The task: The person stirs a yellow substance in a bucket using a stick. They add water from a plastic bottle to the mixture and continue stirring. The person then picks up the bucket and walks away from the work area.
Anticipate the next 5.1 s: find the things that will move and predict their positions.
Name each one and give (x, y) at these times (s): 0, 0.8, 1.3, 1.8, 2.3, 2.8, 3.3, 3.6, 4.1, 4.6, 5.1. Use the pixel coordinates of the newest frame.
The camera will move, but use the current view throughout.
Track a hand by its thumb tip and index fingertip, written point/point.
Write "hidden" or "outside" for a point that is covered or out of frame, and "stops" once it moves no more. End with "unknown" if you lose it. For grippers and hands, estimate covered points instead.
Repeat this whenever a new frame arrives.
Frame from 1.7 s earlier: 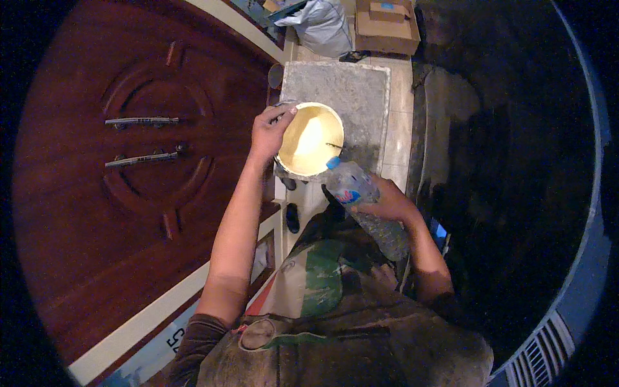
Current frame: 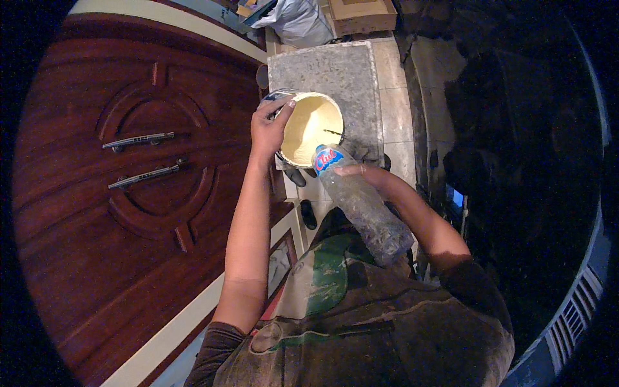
clear plastic water bottle with blue cap: (363, 204) (367, 201) (373, 196) (364, 162) (323, 46) (326, 64) (310, 64) stops
thin stirring stick: (333, 133) (333, 133) (333, 133) (333, 133) (333, 133) (333, 133) (333, 133) (313, 127) (315, 126) (317, 118) (319, 116)
left hand: (292, 105)/(291, 99) (297, 106)/(296, 98) (291, 106)/(290, 100) (283, 110)/(281, 104) (287, 108)/(285, 103) (293, 108)/(291, 103) (298, 104)/(295, 98) (299, 104)/(297, 98) (304, 99)/(301, 94) stops
right hand: (338, 172)/(335, 182) (341, 178)/(341, 180) (353, 188)/(352, 173) (377, 179)/(368, 141) (334, 63)/(332, 30) (337, 79)/(336, 49) (340, 136)/(344, 125) (323, 130)/(325, 129) (327, 124)/(328, 123) stops

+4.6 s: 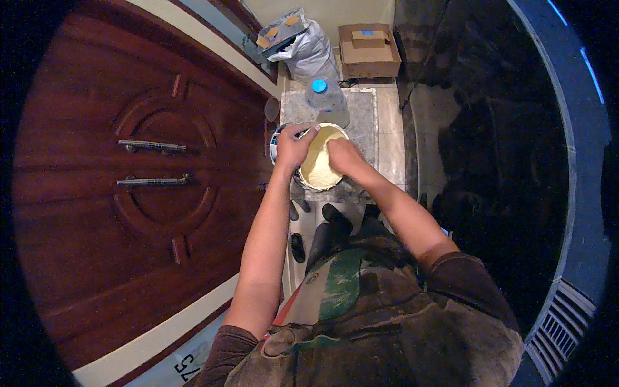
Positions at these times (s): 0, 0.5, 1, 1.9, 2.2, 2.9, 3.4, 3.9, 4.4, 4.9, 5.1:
thin stirring stick: (326, 148) (327, 147) (325, 165) (319, 168) (327, 145) (323, 166) (311, 173) (317, 156) (312, 154) (317, 157) (318, 154)
left hand: (318, 129)/(315, 124) (319, 129)/(316, 125) (318, 128)/(315, 124) (319, 128)/(315, 124) (325, 129)/(322, 123) (330, 125)/(326, 120) stops
right hand: (333, 158)/(333, 155) (333, 158)/(333, 156) (336, 160)/(335, 157) (335, 159)/(334, 153) (339, 158)/(338, 153) (344, 162)/(345, 157) (342, 164)/(344, 159) (345, 156)/(346, 152) (341, 156)/(342, 153) (339, 153)/(339, 149) (341, 158)/(343, 154)

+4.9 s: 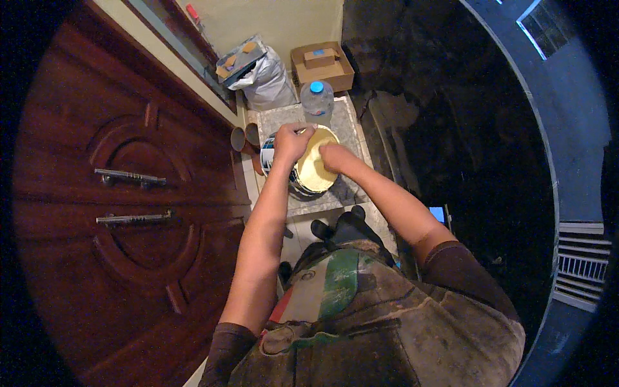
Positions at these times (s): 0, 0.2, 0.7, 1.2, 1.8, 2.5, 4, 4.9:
thin stirring stick: (318, 158) (317, 156) (317, 164) (317, 165) (318, 165) (314, 172) (311, 146) (306, 144)
left hand: (314, 128)/(310, 127) (315, 128)/(311, 127) (314, 128)/(310, 127) (313, 127)/(309, 126) (313, 127)/(308, 126) (311, 127)/(308, 126) (306, 130)/(303, 129) (300, 127)/(297, 129)
right hand: (325, 160)/(324, 156) (328, 165)/(327, 161) (324, 163)/(323, 158) (326, 157)/(325, 154) (325, 164)/(325, 161) (326, 164)/(326, 162) (320, 163)/(318, 158) (315, 150)/(312, 146)

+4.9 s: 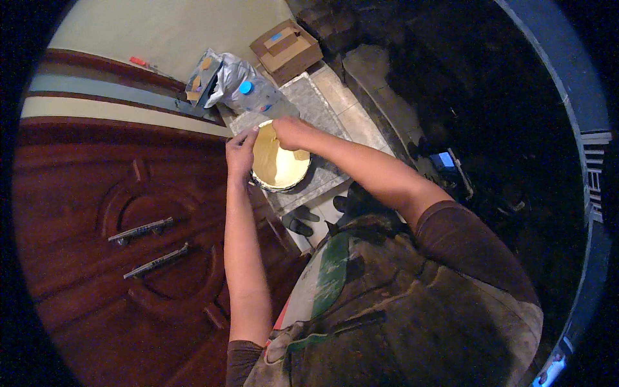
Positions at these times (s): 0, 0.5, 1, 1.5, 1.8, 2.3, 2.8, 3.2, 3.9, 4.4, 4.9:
paint bucket with yellow inside: (280, 157) (278, 157) (275, 158) (276, 156) (275, 156) (273, 169) (274, 166) (276, 167) (273, 170) (278, 167) (277, 165)
thin stirring stick: (275, 139) (257, 154) (267, 140) (268, 141) (262, 139) (256, 157) (270, 181) (260, 179) (267, 183) (293, 188) (304, 183)
left hand: (257, 130)/(257, 131) (252, 133)/(253, 133) (251, 132)/(251, 133) (251, 131)/(253, 133) (251, 131)/(252, 132) (243, 155)/(247, 151) (248, 156)/(249, 150) (249, 161)/(250, 154) (245, 165)/(246, 160) (252, 166)/(250, 159) (258, 162)/(254, 156)
right hand: (285, 142)/(282, 138) (271, 154)/(272, 154) (276, 152)/(278, 153) (276, 153)/(278, 154) (274, 149)/(275, 149) (268, 169)/(267, 168) (278, 182)/(278, 183) (273, 182)/(273, 185) (281, 184)/(282, 185) (303, 203)/(306, 205) (316, 192)/(317, 192)

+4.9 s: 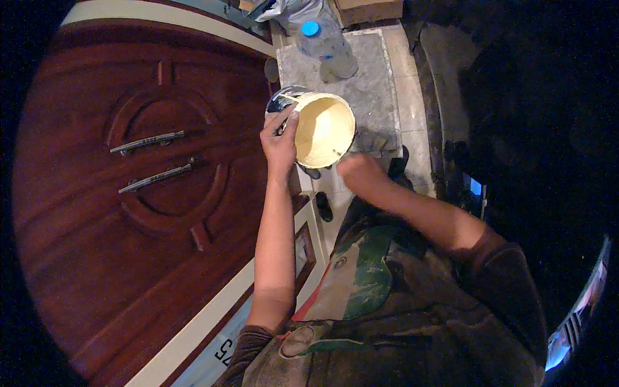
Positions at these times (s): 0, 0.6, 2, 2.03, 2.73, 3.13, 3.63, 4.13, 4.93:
thin stirring stick: (338, 154) (349, 128) hidden hidden (318, 124) (324, 135) (323, 143) (323, 140) (326, 122)
left hand: (297, 117)/(295, 107) (307, 107)/(302, 98) (318, 96)/(312, 89) (315, 97)/(310, 90) (304, 112)/(301, 104) (306, 110)/(302, 103) (302, 112)/(299, 106) (303, 106)/(300, 101) (301, 103)/(299, 96)
right hand: (346, 170)/(346, 170) (364, 140)/(365, 139) (343, 119)/(344, 115) (343, 114)/(343, 109) (328, 129)/(328, 126) (337, 136)/(337, 131) (332, 138)/(332, 132) (330, 135)/(332, 132) (337, 124)/(336, 116)

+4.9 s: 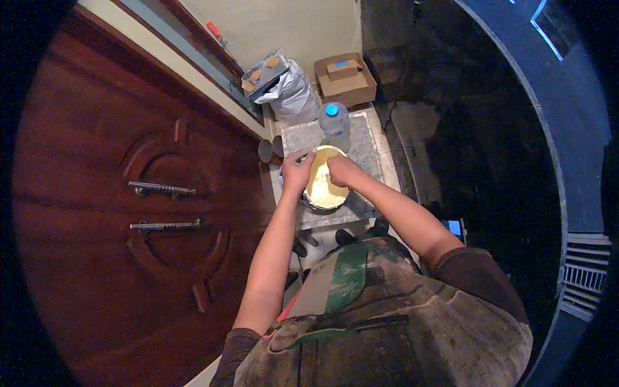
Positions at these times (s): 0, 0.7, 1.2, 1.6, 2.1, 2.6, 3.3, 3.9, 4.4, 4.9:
thin stirring stick: (328, 176) (330, 190) (330, 179) (330, 170) (328, 180) (326, 177) hidden hidden hidden hidden
right hand: (336, 176)/(335, 171) (337, 186)/(338, 182) (346, 183)/(347, 179) (336, 174)/(336, 171) (330, 174)/(329, 171) (334, 173)/(333, 171) (344, 181)/(340, 177) (327, 176)/(325, 171) (328, 171)/(326, 169) (330, 168)/(327, 165)

